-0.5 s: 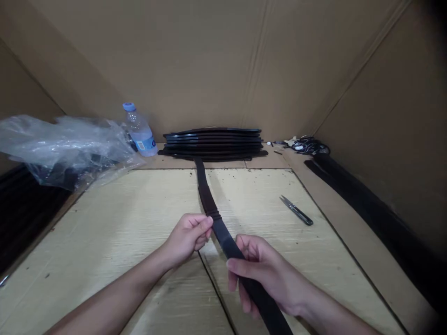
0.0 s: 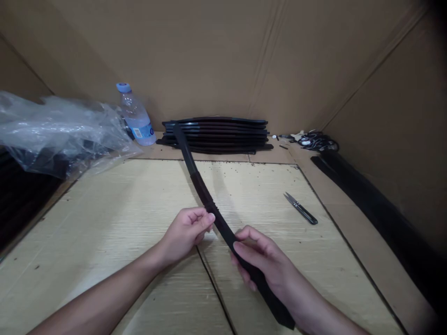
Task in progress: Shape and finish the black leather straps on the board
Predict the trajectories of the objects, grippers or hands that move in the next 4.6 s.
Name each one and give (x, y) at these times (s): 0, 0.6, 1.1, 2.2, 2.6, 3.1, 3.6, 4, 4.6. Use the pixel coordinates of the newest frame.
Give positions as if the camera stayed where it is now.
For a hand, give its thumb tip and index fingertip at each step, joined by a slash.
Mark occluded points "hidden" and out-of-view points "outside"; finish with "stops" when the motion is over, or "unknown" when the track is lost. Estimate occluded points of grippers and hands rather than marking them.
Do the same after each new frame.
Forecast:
black leather strap with brown wrapping: (219, 221) (215, 222) (219, 221) (223, 227) (221, 221) (225, 223) (220, 231) (224, 230) (221, 226)
thin dark leather cord: (214, 286) (216, 290) (218, 291) (220, 294) (218, 293) (216, 295) stops
left hand: (212, 216)/(208, 230) (212, 217)/(206, 231) (213, 216)/(205, 236) (216, 220)/(208, 241) (217, 221)/(208, 239) (219, 225)/(209, 243) (217, 225)/(215, 240) (221, 227)/(218, 246) (221, 232)/(217, 246)
right hand: (233, 242)/(238, 247) (232, 245)/(229, 255) (232, 253)/(246, 251) (237, 244)/(243, 249) (234, 242)/(235, 240) (228, 258)/(234, 244) (228, 257)/(224, 233) (230, 258)/(236, 246) (225, 258)/(223, 241)

